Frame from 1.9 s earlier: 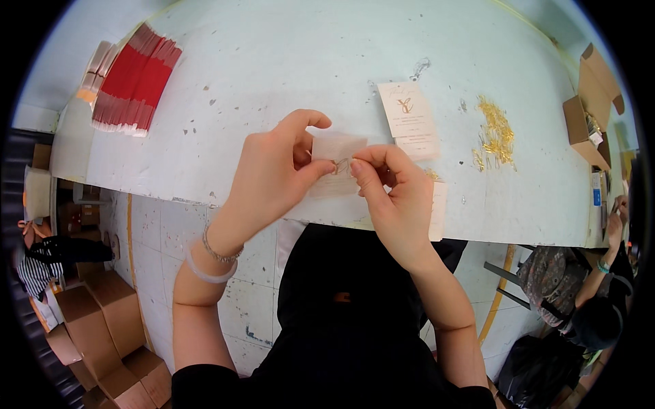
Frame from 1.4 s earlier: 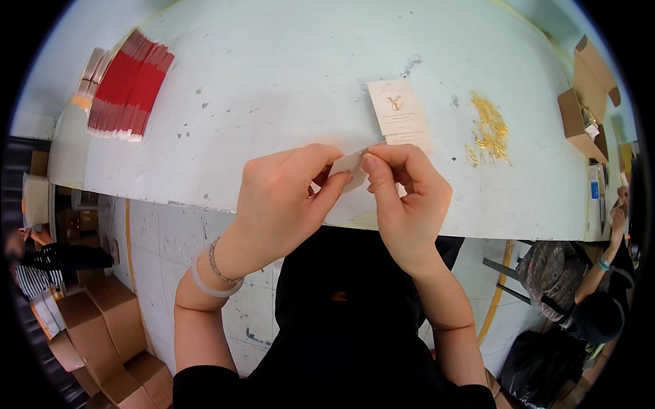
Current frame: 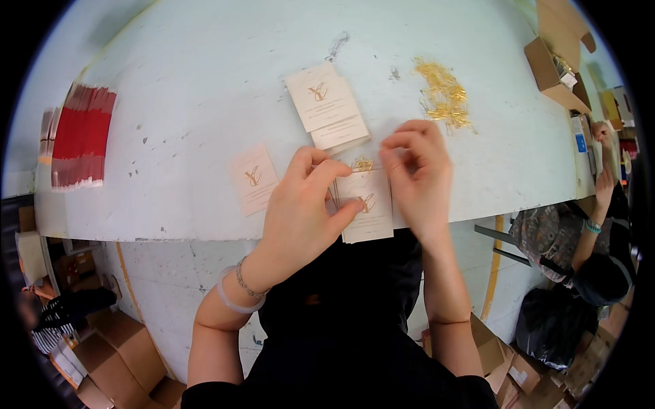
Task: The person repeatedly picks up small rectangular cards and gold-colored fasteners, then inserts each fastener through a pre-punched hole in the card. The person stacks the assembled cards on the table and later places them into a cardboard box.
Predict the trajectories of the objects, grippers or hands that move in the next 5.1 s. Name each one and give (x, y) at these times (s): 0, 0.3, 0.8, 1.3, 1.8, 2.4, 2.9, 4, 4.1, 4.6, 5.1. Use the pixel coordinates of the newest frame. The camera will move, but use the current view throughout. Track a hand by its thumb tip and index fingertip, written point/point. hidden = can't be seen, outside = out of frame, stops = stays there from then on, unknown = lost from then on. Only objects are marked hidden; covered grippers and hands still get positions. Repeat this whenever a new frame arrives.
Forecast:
cream card with gold logo: (365, 204) (367, 204) (359, 225) (359, 225) (359, 225) (359, 225) (359, 225) (359, 225) (359, 225) (359, 225) hidden
cream card with gold logo: (254, 179) (254, 179) (254, 179) (254, 179) (254, 179) (254, 179) (254, 179) (261, 183) (265, 191) (294, 188) (372, 217)
gold safety pin: hidden (423, 127) (374, 170) (292, 193) (290, 203) (275, 201) (283, 200) (277, 169) (277, 173) (322, 188) (378, 168)
left hand: (355, 207)/(345, 177) (356, 207)/(344, 176) (345, 199)/(340, 182) (291, 194)/(290, 185) (287, 207)/(284, 201) (271, 199)/(278, 209) (273, 198)/(285, 211) (265, 183)/(244, 161) (270, 192)/(256, 180) (277, 205)/(289, 190) (364, 217)/(358, 177)
right hand: (389, 150)/(395, 147) (426, 133)/(430, 127) (387, 157)/(385, 156) (309, 188)/(313, 189) (299, 199)/(311, 207) (300, 207)/(290, 195) (306, 205)/(294, 193) (290, 172)/(285, 160) (294, 171)/(289, 163) (337, 178)/(331, 175) (385, 165)/(384, 165)

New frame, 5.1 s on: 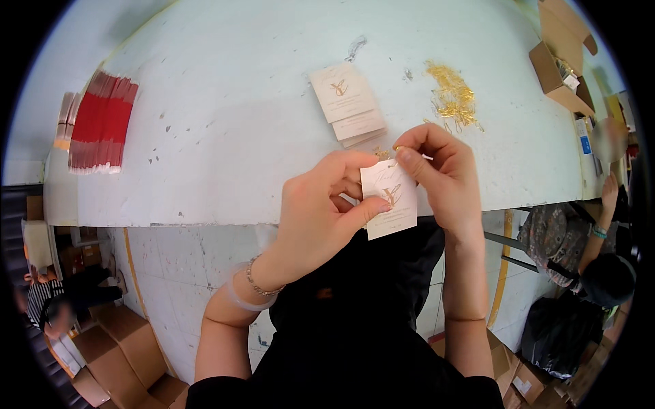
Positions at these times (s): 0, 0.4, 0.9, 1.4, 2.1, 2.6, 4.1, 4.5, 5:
cream card with gold logo: (341, 92) (341, 92) (341, 92) (335, 83) (335, 78) (395, 137) (365, 129) (338, 150) (357, 146)
gold safety pin: hidden hidden hidden hidden hidden (399, 161) hidden (362, 141) (369, 141)
left hand: (380, 202)/(375, 164) (373, 198)/(365, 166) (348, 155)/(326, 118) (333, 91)/(313, 67) (322, 79)/(320, 52) (376, 160)/(387, 150) (346, 148)/(344, 151) (332, 162)/(328, 121) (335, 161)/(340, 131)
right hand: (399, 153)/(398, 154) (391, 158)/(392, 154) (443, 139)/(446, 128) (436, 139)/(441, 138) (449, 135)/(450, 133) (410, 150)/(410, 134) (381, 139)/(378, 152) (375, 131)/(373, 137) (378, 133)/(378, 144)

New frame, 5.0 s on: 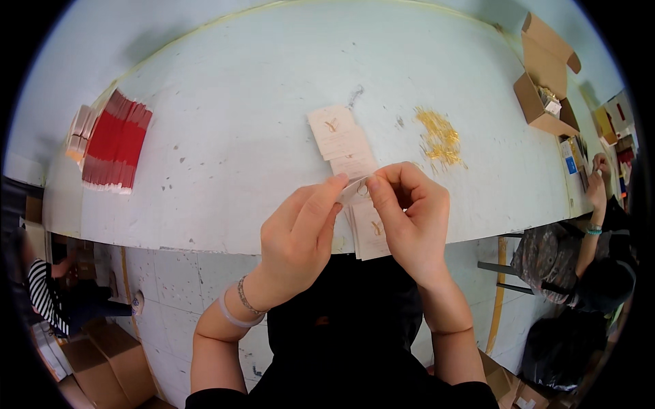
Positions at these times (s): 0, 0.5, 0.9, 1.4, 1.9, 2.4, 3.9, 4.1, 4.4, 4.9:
cream card with gold logo: (354, 189) (375, 221) (376, 230) (373, 218) hidden hidden hidden hidden hidden hidden
gold safety pin: (364, 184) (380, 179) (375, 197) hidden hidden hidden hidden hidden hidden hidden
bundle of flat yellow cartons: (80, 133) (80, 133) (80, 133) (80, 133) (84, 129) (84, 133) (119, 218) (125, 230) (115, 162) (108, 80)
left hand: (336, 202)/(340, 177) (361, 224)/(361, 191) (363, 235)/(361, 204) (363, 219)/(341, 177) (78, 139)/(73, 152) (78, 140)/(79, 145) (90, 242)/(107, 230) (51, 203)/(57, 232) (65, 222)/(68, 228) (146, 279)/(148, 274)
right hand: (372, 178)/(371, 187) (385, 177)/(387, 176) (383, 199)/(383, 199) (392, 186)/(391, 178) (339, 79)/(334, 68) (86, 106)/(98, 103) (161, 248)/(168, 202) (132, 251)/(140, 197) (123, 155)/(144, 148) (102, 75)/(130, 71)

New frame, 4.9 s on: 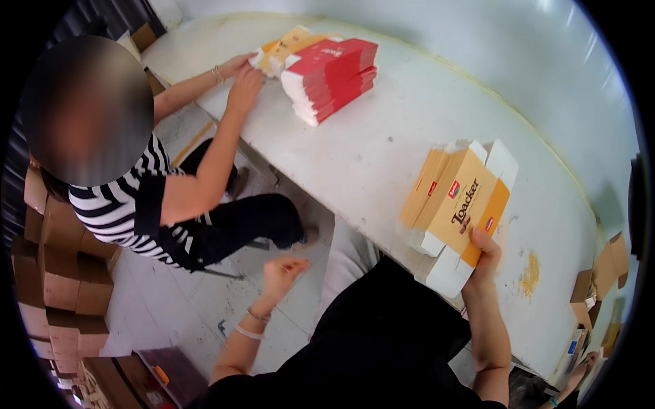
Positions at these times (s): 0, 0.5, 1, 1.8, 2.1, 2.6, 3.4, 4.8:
bundle of flat yellow cartons: (461, 213) (311, 179) (269, 119) (257, 105) (232, 116) stops
yellow Loacker carton: hidden hidden hidden (270, 106) (256, 100) (278, 186) (350, 161) (348, 178)
left hand: (303, 264)/(305, 261) (277, 247)/(277, 243) (261, 194)/(253, 185) (285, 125)/(259, 110) (256, 117)/(211, 104) (276, 203)/(297, 155) (327, 143)/(322, 124) (348, 157)/(332, 127)
right hand: (473, 231)/(459, 200) (336, 181)/(321, 177) (282, 119)/(279, 120) (258, 95)/(267, 82) (243, 90)/(252, 75) (273, 170)/(287, 151) (348, 158)/(361, 115) (364, 150)/(359, 135)

